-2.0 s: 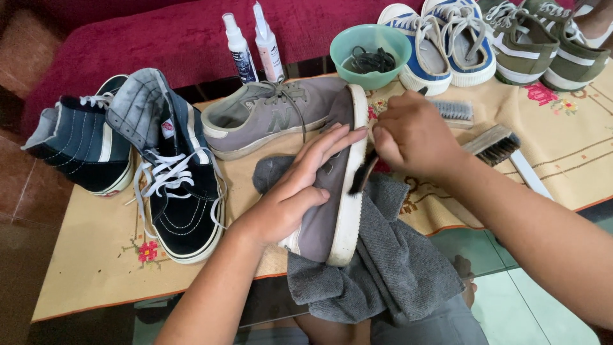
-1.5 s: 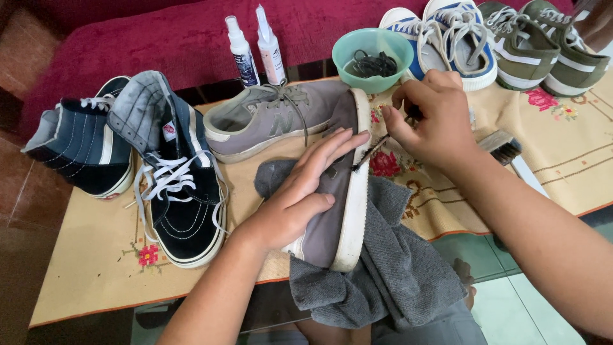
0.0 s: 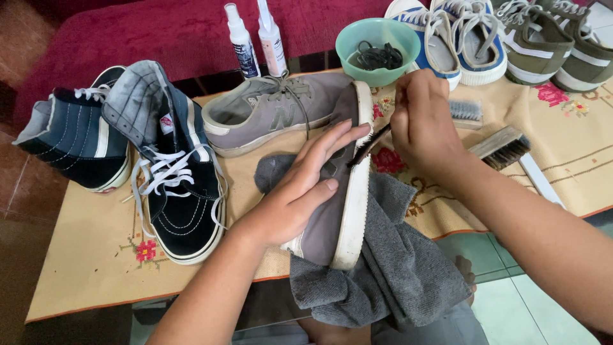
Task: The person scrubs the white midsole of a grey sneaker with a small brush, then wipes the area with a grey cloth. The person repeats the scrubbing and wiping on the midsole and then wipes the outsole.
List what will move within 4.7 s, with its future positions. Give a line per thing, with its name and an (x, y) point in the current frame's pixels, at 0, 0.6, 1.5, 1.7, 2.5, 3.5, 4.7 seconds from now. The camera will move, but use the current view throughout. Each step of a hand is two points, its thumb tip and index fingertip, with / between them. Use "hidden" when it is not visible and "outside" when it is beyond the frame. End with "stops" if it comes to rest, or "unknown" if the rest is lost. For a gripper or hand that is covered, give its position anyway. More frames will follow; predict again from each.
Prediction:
slim black brush: (384, 132) (377, 151) (383, 145) (389, 139) (382, 143) (373, 143) (383, 132)
left hand: (336, 181)/(351, 124) (338, 180)/(350, 124) (337, 180)/(350, 123) (335, 180)/(349, 123) (336, 178)/(350, 121) (351, 198)/(344, 117) (350, 203)/(340, 118)
right hand: (408, 109)/(402, 100) (394, 120)/(391, 116) (401, 117)/(399, 110) (411, 112)/(407, 106) (401, 116)/(399, 108) (371, 119)/(391, 140) (396, 108)/(424, 142)

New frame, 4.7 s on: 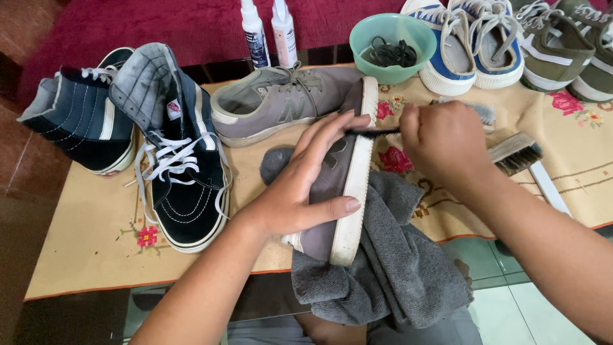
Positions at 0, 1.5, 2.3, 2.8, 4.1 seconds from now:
slim black brush: (393, 131) (363, 151) (389, 141) (395, 135) (386, 143)
right hand: (408, 108)/(434, 144) (376, 125)/(402, 155) (407, 116)/(432, 152) (411, 111)/(435, 147) (395, 118)/(424, 145)

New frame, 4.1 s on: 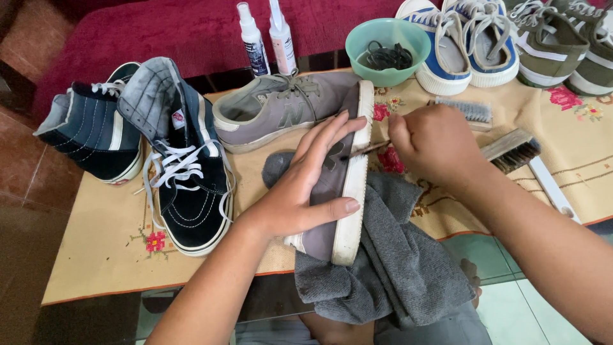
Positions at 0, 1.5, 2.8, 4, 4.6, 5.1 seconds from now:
slim black brush: (385, 144) (397, 134) (395, 152) (440, 103) (417, 102) (414, 141)
left hand: (357, 203)/(349, 115) (357, 203)/(348, 117) (357, 204)/(348, 118) (344, 175)/(323, 107) (334, 171)/(310, 133) (344, 182)/(329, 142)
right hand: (392, 119)/(422, 145) (413, 106)/(441, 133) (400, 126)/(427, 142) (458, 72)/(448, 120) (423, 89)/(443, 125) (403, 146)/(421, 150)

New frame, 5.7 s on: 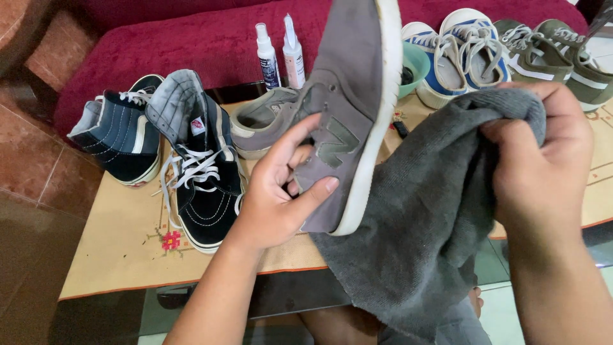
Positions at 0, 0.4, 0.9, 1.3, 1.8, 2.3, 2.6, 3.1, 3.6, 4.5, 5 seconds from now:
grey sneaker without laces: (350, 120) (334, 120) (308, 107) (282, 107) (272, 103) (344, 169) (338, 217) (315, 255) (322, 250) stops
slim black brush: (402, 129) (402, 129) (402, 129) (402, 129) (402, 129) (402, 129) (402, 129) (402, 129) (443, 166) (412, 73) (413, 61)
grey cloth: (426, 211) (383, 228) (368, 233) (387, 236) (406, 250) (405, 233) stops
left hand: (334, 179)/(317, 117) (330, 178)/(318, 123) (308, 155)/(282, 104) (280, 144)/(251, 93) (271, 139)/(244, 87) (310, 211)/(323, 147) (296, 199)/(328, 184) (367, 188)/(364, 127) (376, 160)/(380, 158) (360, 165)/(380, 155) (358, 160)/(372, 163)
right hand: (493, 122)/(504, 100) (373, 166)/(373, 137) (352, 263)/(346, 232) (415, 196)/(401, 176) (412, 183)/(384, 157) (444, 95)/(391, 64) (420, 122)/(374, 150) (358, 146)/(339, 156) (426, 161)/(435, 150) (435, 63)/(426, 74) (430, 53)/(418, 46)

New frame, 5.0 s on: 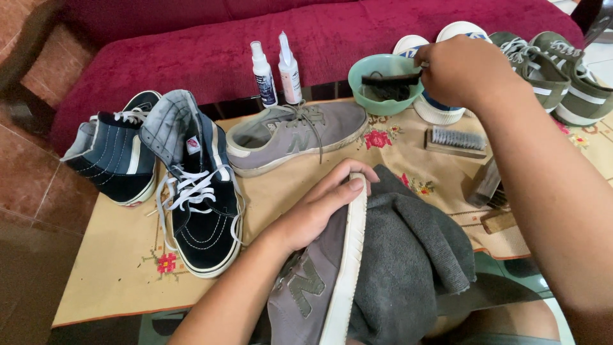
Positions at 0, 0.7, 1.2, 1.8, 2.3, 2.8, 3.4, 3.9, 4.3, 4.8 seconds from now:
slim black brush: (414, 78) (436, 96) (382, 200) (382, 189) (370, 221) (384, 187) (365, 224) (381, 194) (385, 185) (386, 188)
left hand: (359, 183)/(374, 185) (349, 180)/(359, 182) (357, 168)/(359, 188) (360, 171)/(362, 190) (359, 167)/(361, 186) stops
right hand: (431, 70)/(418, 62) (466, 99)/(450, 93) (387, 158)/(413, 176) (398, 145)/(421, 162) (379, 182)/(408, 195) (400, 141)/(420, 161) (377, 184)/(406, 198) (393, 154)/(414, 167) (397, 144)/(421, 165) (396, 148)/(418, 167)

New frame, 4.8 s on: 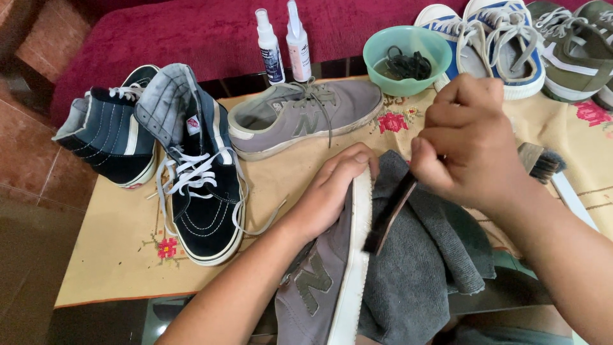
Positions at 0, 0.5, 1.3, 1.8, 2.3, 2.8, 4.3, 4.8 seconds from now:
slim black brush: (406, 186) (393, 222) (397, 198) (404, 184) (393, 213) (393, 215) (396, 206) (408, 169)
right hand: (413, 135)/(438, 156) (396, 164)/(426, 183) (395, 148)/(426, 170) (413, 133)/(426, 159) (396, 160)/(423, 176) (394, 163)/(425, 177) (395, 152)/(426, 167) (419, 118)/(441, 146)

